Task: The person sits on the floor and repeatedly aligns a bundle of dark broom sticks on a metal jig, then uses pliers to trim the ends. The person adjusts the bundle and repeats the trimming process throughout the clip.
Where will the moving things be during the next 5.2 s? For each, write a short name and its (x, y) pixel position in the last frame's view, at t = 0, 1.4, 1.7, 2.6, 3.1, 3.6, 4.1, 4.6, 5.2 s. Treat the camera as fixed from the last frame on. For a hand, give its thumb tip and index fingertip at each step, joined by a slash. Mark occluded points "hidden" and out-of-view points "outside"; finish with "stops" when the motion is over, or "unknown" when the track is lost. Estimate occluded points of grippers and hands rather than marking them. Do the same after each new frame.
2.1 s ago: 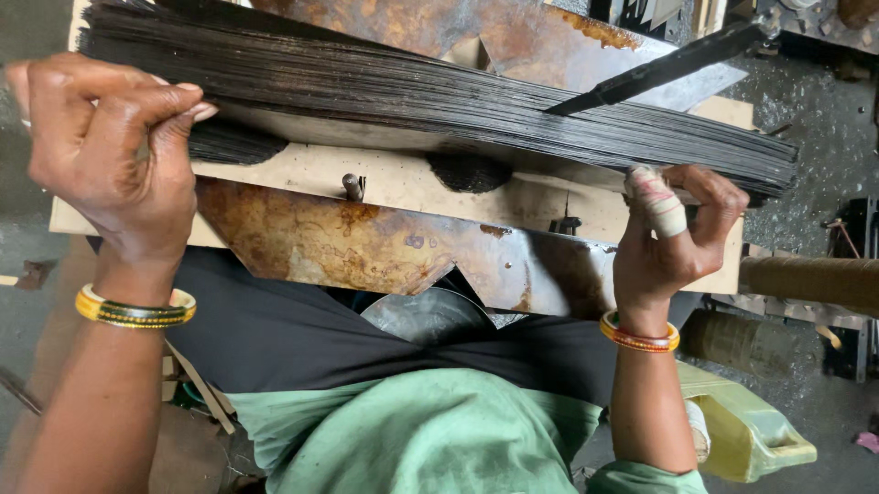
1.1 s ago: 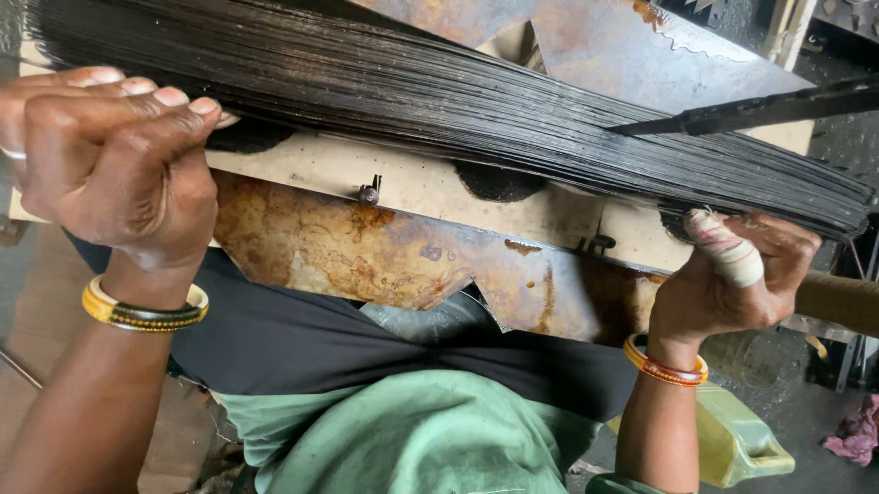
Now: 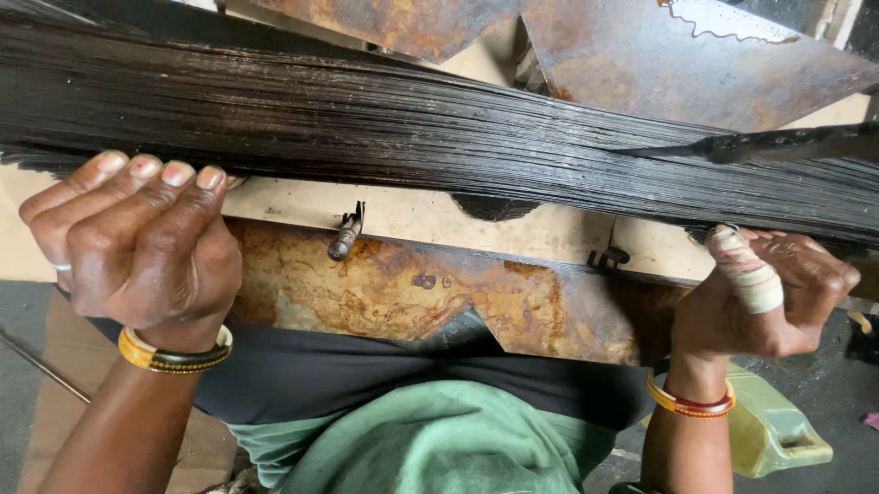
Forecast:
notched steel lamination sheet: (467, 184) (475, 182) (509, 191) hidden hidden hidden hidden hidden hidden
notched steel lamination sheet: (464, 281) (464, 281) (464, 281) (464, 281) (464, 281) (464, 281) (667, 363) (775, 400) (486, 274)
left hand: (223, 173)/(224, 185) (241, 216)/(244, 201) (252, 149)/(242, 164) (233, 157)/(225, 144) (236, 174)/(251, 173) (121, 283)/(140, 285) outside outside (289, 378)/(289, 359)
right hand: (720, 227)/(722, 238) (731, 234)/(738, 233) (710, 248)/(729, 239) (686, 229)/(715, 210) (706, 222)/(724, 221) (814, 360)/(836, 368) outside outside (560, 347)/(490, 314)

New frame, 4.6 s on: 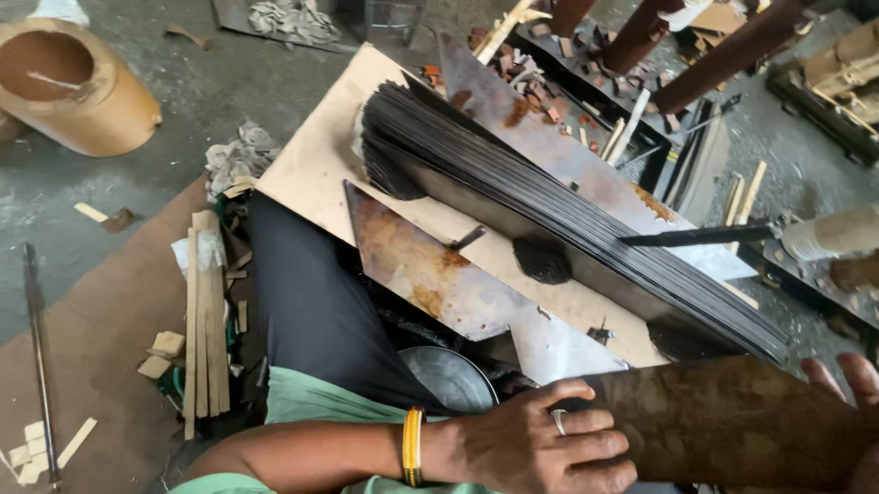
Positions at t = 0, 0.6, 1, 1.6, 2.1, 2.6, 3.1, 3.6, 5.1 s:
notched steel lamination sheet: (728, 419) (523, 316) (535, 307) (536, 210) (528, 195) (534, 190) (539, 195) (545, 171) (552, 233)
left hand: (602, 476)/(613, 464) (416, 283)/(429, 265) (411, 243)/(423, 223) (413, 94)/(412, 89) (410, 104)/(396, 82) (409, 101)/(398, 72) (399, 102)/(384, 81) (414, 96)/(398, 73) (395, 124)/(376, 138)
right hand: (844, 412)/(823, 365) (577, 364)/(540, 311) (611, 361)/(609, 317) (610, 233)/(613, 206) (596, 230)/(600, 184) (596, 221)/(600, 169) (602, 218)/(602, 173) (594, 207)/(594, 164) (571, 246)/(589, 190)

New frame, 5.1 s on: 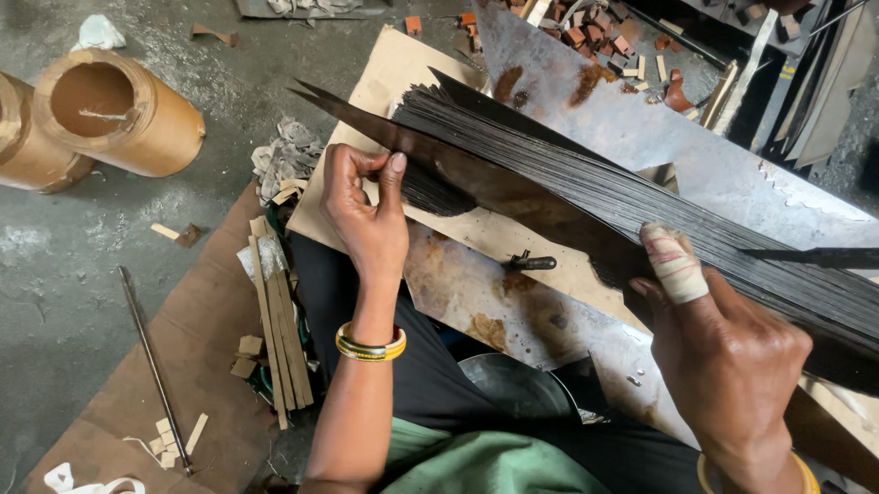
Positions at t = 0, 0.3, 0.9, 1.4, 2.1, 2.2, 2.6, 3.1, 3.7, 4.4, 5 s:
notched steel lamination sheet: (604, 244) (607, 238) (604, 229) (593, 230) (598, 241) (599, 236) (615, 237) (617, 241) (662, 255) (619, 245) (610, 249)
left hand: (400, 152)/(381, 172) (396, 153)/(379, 168) (393, 167)/(376, 175) (395, 166)/(377, 178) (444, 182)/(417, 144) (436, 178)/(404, 151) (446, 185)/(411, 181) (589, 242)/(610, 203) (650, 247)/(654, 249) (449, 182)/(450, 184) (457, 192)/(460, 194)
right hand: (633, 289)/(656, 225) (643, 273)/(662, 215) (674, 282)/(683, 232) (666, 279)/(658, 239) (685, 274)/(707, 233) (706, 284)/(730, 249) (735, 279)/(737, 261) (725, 282)/(743, 269) (730, 283)/(746, 280) (778, 324)/(782, 326) (772, 321)/(776, 330)

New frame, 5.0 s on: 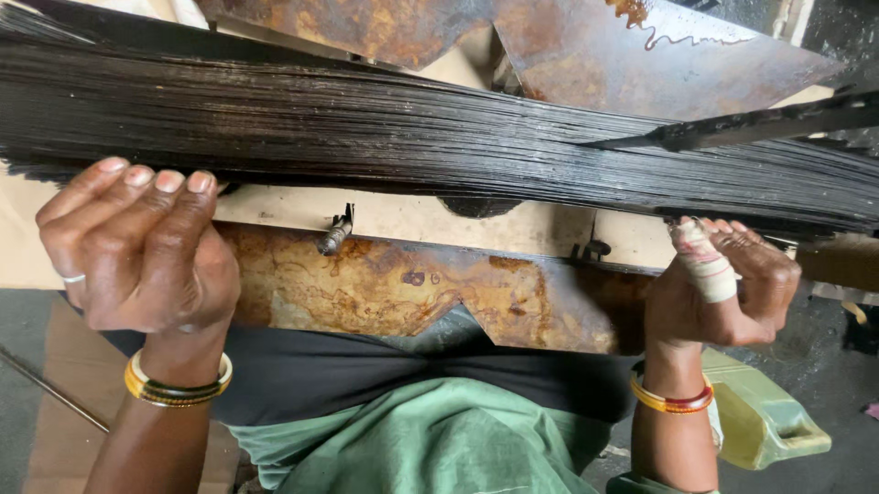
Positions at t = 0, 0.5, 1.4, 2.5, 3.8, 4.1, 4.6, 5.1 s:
notched steel lamination sheet: (457, 279) (457, 279) (447, 292) (519, 306) (477, 204) (475, 198) (465, 216) (522, 264)
left hand: (214, 179)/(220, 180) (217, 171)/(222, 174) (424, 354)/(432, 292) (455, 353)/(486, 321) (291, 303)/(289, 261) (298, 317)/(296, 265) (290, 328)/(281, 291) (325, 345)/(320, 304)
right hand: (687, 214)/(691, 226) (688, 214)/(692, 227) (469, 362)/(516, 278) (793, 356)/(802, 321) (688, 268)/(786, 251) (666, 280)/(783, 260) (681, 277)/(819, 265) (693, 276)/(850, 270)

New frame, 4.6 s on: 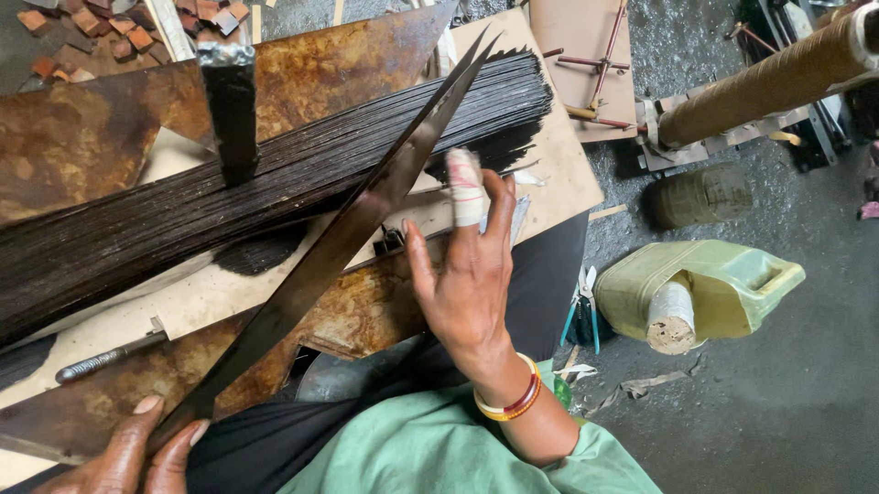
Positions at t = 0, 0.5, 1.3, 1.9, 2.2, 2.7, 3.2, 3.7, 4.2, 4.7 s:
notched steel lamination sheet: (330, 258) (350, 274) (321, 254) (309, 254) (318, 242) (324, 239) (330, 237) (315, 191) (236, 248) (262, 247)
left hand: (179, 429)/(156, 400) (225, 430)/(200, 396) (265, 294)/(263, 251) (268, 279)/(260, 243) (266, 268)/(262, 240) (267, 265)/(279, 234) (266, 256)/(289, 219) (252, 235)/(278, 174) (163, 262)/(155, 266) (199, 263)/(192, 279)
right hand: (413, 222)/(465, 159) (428, 216)/(491, 150) (515, 154)/(606, 125) (505, 148)/(568, 115) (504, 156)/(564, 119) (509, 158)/(575, 116) (504, 157)/(571, 120) (574, 94)/(592, 82) (546, 139)/(542, 130) (539, 143)/(535, 141)

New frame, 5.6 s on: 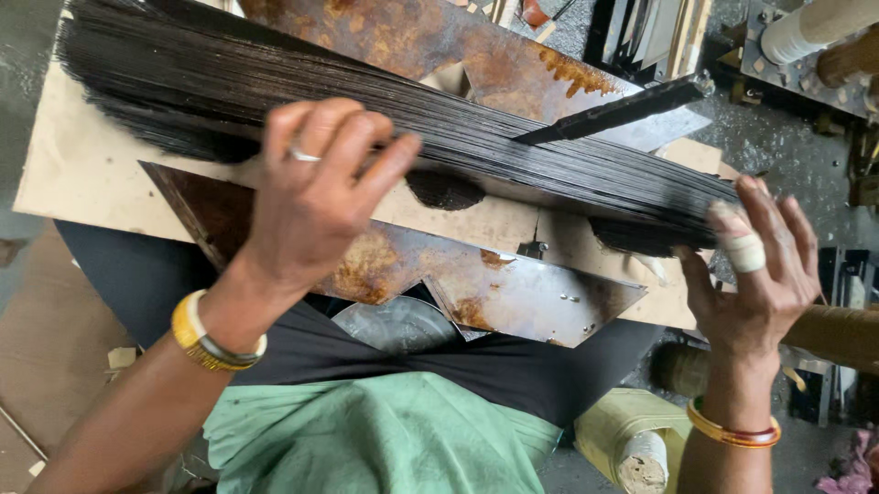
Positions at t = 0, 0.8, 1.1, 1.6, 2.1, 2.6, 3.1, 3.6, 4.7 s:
notched steel lamination sheet: (423, 261) (423, 261) (423, 261) (423, 261) (442, 264) (435, 264) (464, 309) (438, 287) (410, 189)
left hand: (376, 163)/(397, 145) (237, 163)/(242, 153) (235, 240)/(236, 207) (224, 230)/(228, 212) (411, 309)/(414, 238) (417, 306)/(412, 233) (426, 316)/(435, 295) (225, 259)/(217, 258) (133, 100)/(116, 114)
right hand: (676, 242)/(707, 210) (595, 234)/(535, 220) (578, 235)/(525, 220) (561, 247)/(549, 206) (479, 301)/(501, 239) (459, 311)/(479, 238) (487, 333)/(515, 284) (582, 318)/(577, 280) (518, 216)/(518, 188)

